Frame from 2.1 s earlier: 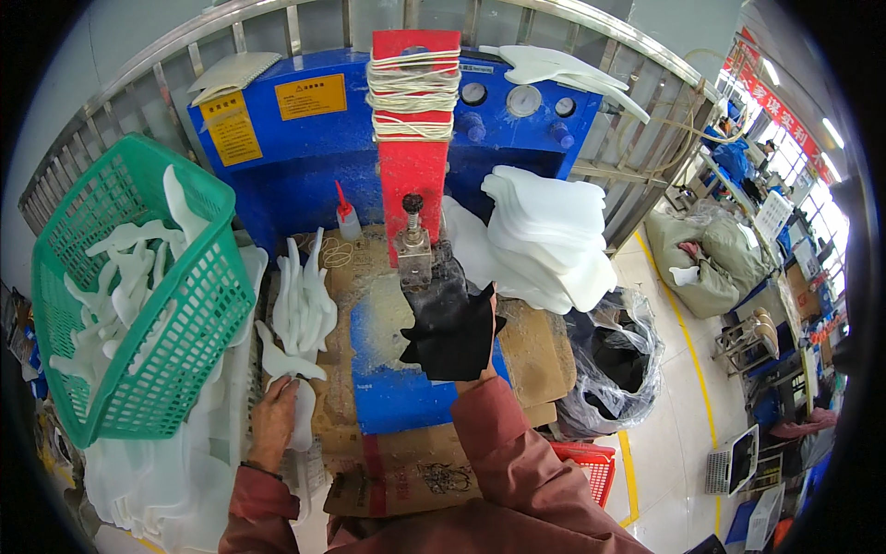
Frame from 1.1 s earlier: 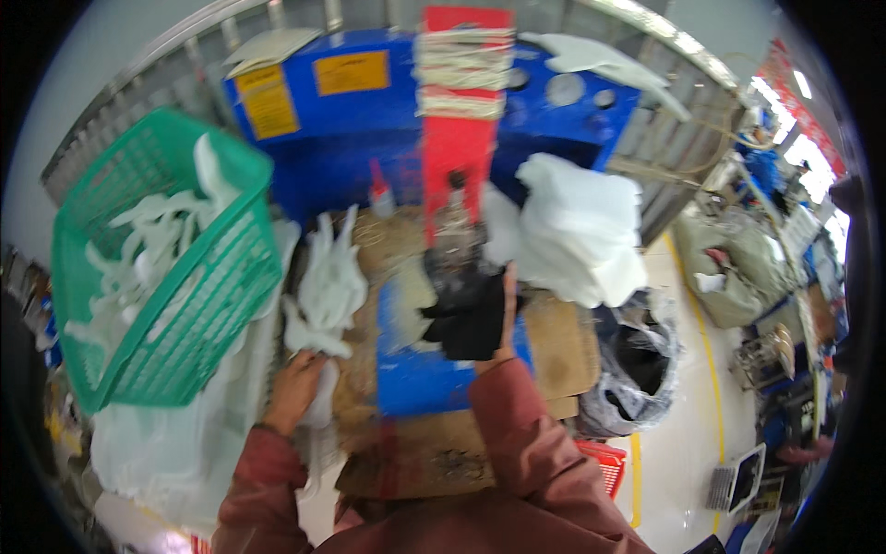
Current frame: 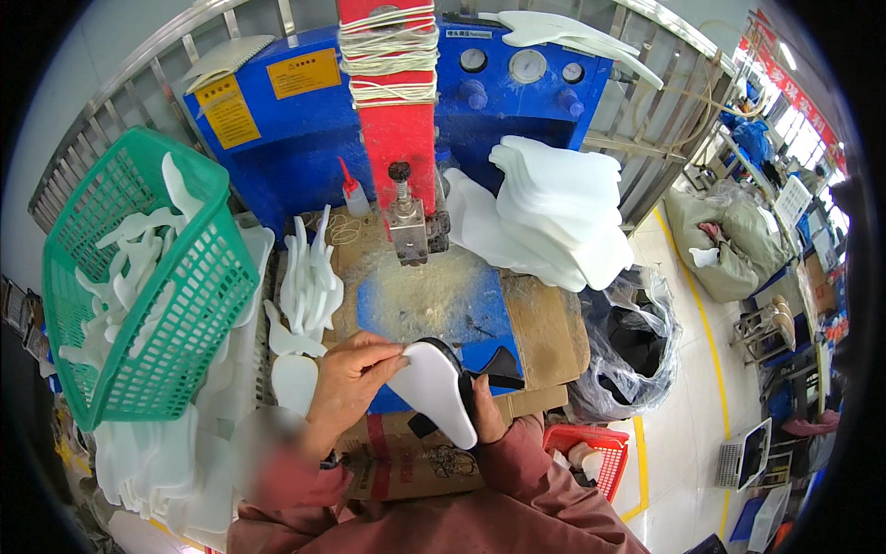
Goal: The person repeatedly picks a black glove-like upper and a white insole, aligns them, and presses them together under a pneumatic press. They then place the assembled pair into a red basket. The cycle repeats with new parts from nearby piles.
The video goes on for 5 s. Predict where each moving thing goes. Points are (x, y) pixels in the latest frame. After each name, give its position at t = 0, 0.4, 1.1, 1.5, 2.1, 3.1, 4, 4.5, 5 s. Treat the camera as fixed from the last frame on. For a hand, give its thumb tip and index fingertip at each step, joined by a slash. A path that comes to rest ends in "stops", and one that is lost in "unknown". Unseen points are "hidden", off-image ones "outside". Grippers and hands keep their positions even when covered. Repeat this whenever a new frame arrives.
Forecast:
black fabric upper: (467, 381) (461, 384) (459, 378) (462, 383) (466, 385) (483, 414) (484, 411) (481, 405) (500, 383)
white foam insole: (435, 391) (427, 390) (423, 380) (425, 377) (426, 384) (457, 370) (454, 368) (453, 366) (447, 341)
left hand: (402, 363)/(402, 349) (403, 359)/(403, 345) (405, 351)/(401, 335) (431, 378)/(433, 358) (432, 384)/(432, 368) (423, 379)/(425, 387) (421, 371)/(425, 374) (398, 361)/(383, 332) (504, 385)/(473, 332)
right hand: (478, 370)/(428, 363) (471, 373)/(426, 366) (463, 378)/(426, 361) (451, 385)/(425, 364) (450, 390)/(423, 376) (518, 363)/(459, 353) (520, 360)/(452, 350) (513, 365)/(451, 350) (517, 368)/(463, 342)

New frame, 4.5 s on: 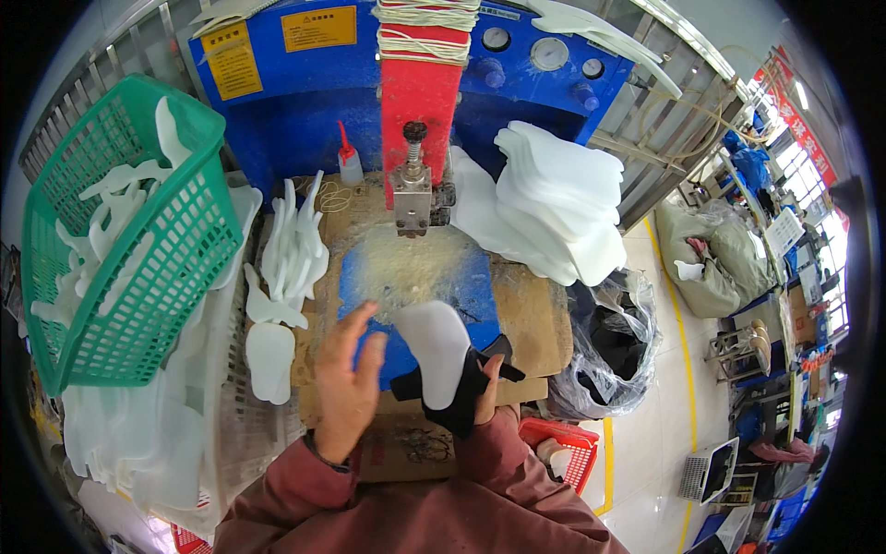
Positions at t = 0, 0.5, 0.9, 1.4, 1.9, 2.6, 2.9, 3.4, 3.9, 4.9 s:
black fabric upper: (462, 391) (485, 370) (509, 392) (570, 495) hidden hidden hidden hidden hidden hidden
white foam insole: (436, 348) (435, 321) (506, 347) hidden hidden hidden hidden hidden hidden hidden
black fabric upper: hidden hidden hidden hidden hidden (589, 352) (617, 337) (540, 379) (487, 394) (442, 364)
left hand: (382, 337)/(369, 306) (491, 372)/(465, 314) (525, 434)/(509, 351) (507, 412)/(512, 385) (513, 424)/(513, 407) (501, 428)/(507, 410) (508, 424)/(516, 410) (508, 379)/(519, 337) (455, 396)/(485, 375) (450, 418)/(471, 402)
right hand: (499, 352)/(435, 332) (504, 356)/(450, 324) (535, 366)/(500, 355) (568, 480)/(558, 490) (631, 379)/(629, 373) (600, 362)/(606, 360) (631, 370)/(632, 361) (542, 433)/(540, 424) (474, 444)/(466, 437) (446, 395)/(447, 358)

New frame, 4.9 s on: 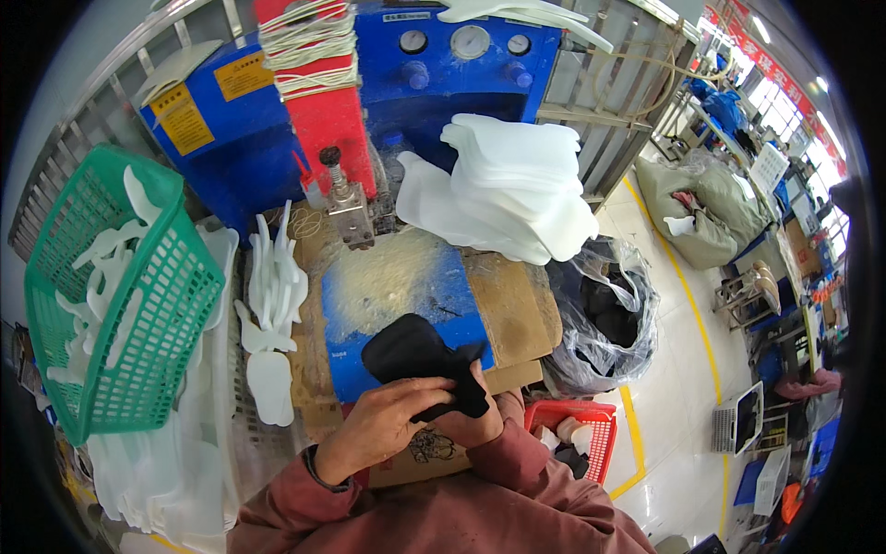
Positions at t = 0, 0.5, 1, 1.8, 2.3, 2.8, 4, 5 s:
black fabric upper: (422, 363) (423, 332) (394, 305) (403, 272) (365, 289) (390, 315) (433, 298) (395, 304)
left hand: (436, 414)/(451, 396) (433, 410)/(445, 379) (421, 371)/(427, 353) (425, 327)/(425, 308) (388, 349)/(395, 333) (416, 384)/(425, 365) (434, 377)/(442, 354) (395, 398)/(403, 378)
right hand: (433, 393)/(430, 357) (480, 308)/(410, 302) (442, 275)/(386, 265) (447, 225)/(384, 211) (405, 247)/(345, 249) (425, 277)/(368, 280) (486, 261)/(420, 242) (435, 257)/(368, 259)

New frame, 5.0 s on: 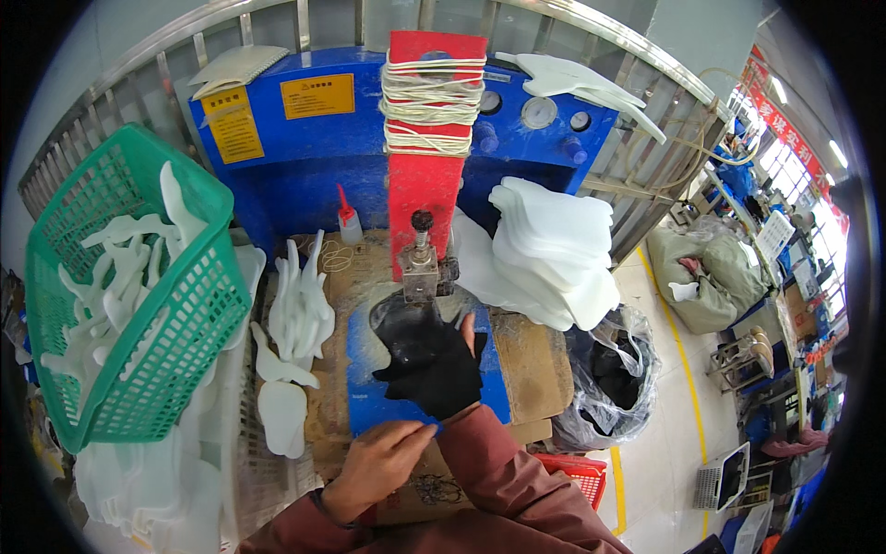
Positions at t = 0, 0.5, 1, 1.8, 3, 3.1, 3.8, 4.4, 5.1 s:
black fabric upper: (429, 357) (438, 338) (444, 350) (427, 345) (462, 365) (468, 364) (463, 395) (446, 400) (456, 418)
white foam insole: (282, 417) (282, 417) (282, 409) (291, 414) (277, 421) (277, 421) (293, 420) (298, 413) (431, 409)
left hand: (420, 446)/(431, 429) (372, 440)/(375, 425) (292, 422)/(291, 408) (285, 416)/(280, 397) (452, 442)/(468, 417) (446, 443)/(463, 419) (284, 403)/(288, 380) (269, 432)/(272, 421) (407, 377)/(411, 364)
right hand: (472, 316)/(409, 310) (471, 294)/(414, 282) (489, 307)/(432, 292) (463, 305)/(411, 294) (512, 337)/(456, 326) (514, 339)/(459, 327) (508, 366)/(446, 353) (495, 371)/(434, 358) (482, 383)/(422, 373)

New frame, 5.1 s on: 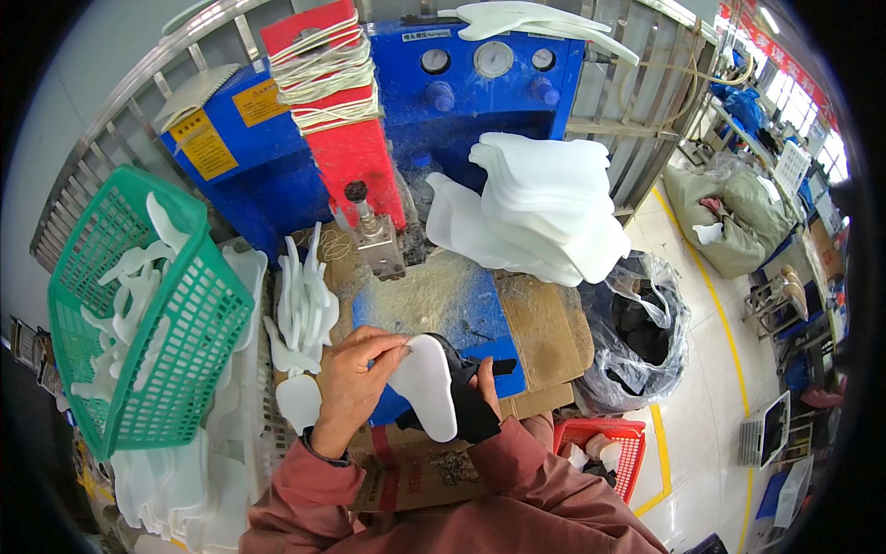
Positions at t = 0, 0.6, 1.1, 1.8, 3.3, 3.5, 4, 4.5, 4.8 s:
white foam insole: (426, 384) (420, 380) (417, 362) (418, 367) (409, 369) (413, 364) (415, 357) (416, 362) (424, 363)
left hand: (401, 354)/(404, 340) (403, 346)/(402, 331) (447, 408)/(465, 394) (424, 380)/(431, 355) (378, 355)/(376, 358) (379, 355)/(375, 356) (382, 359)/(376, 350) (379, 357)/(371, 343) (360, 354)/(343, 322)
right hand: (486, 351)/(425, 348) (471, 354)/(420, 354) (470, 352)/(424, 358) (467, 356)/(420, 358) (443, 365)/(408, 365) (448, 357)/(417, 358) (452, 350)/(422, 344) (452, 353)/(413, 352) (448, 363)/(416, 362)

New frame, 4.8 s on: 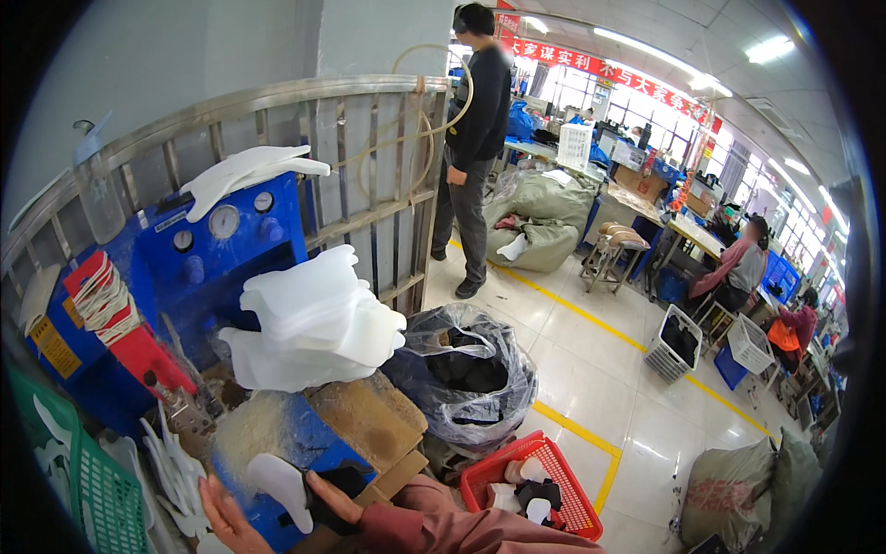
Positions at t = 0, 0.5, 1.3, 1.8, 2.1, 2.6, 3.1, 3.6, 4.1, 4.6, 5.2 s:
black fabric upper: (330, 496) (329, 484) (565, 440) (542, 494) (526, 499) hidden hidden hidden hidden hidden hidden
white foam insole: (282, 488) (267, 470) (547, 421) (527, 475) (508, 482) hidden hidden hidden hidden hidden hidden
black fabric upper: hidden hidden hidden hidden hidden hidden hidden hidden hidden (444, 385) (458, 371)
left hand: (231, 498)/(207, 478) (280, 487)/(243, 460) (348, 508)/(351, 490) (380, 503)/(383, 494) (394, 505)/(395, 496) (395, 510)/(395, 499) (401, 512)/(401, 503) (397, 523)/(396, 512) (381, 550)/(382, 538) (403, 517)/(404, 503) (426, 511)/(425, 495)
right hand: (300, 481)/(281, 490) (288, 480)/(269, 472) (578, 404)/(554, 408) (555, 467)/(543, 474) (537, 478)/(534, 483) (474, 385)/(477, 378) (491, 374)/(504, 360) (462, 332)/(468, 319) (455, 346)/(449, 328) (452, 364)/(450, 362) (475, 408)/(477, 404)

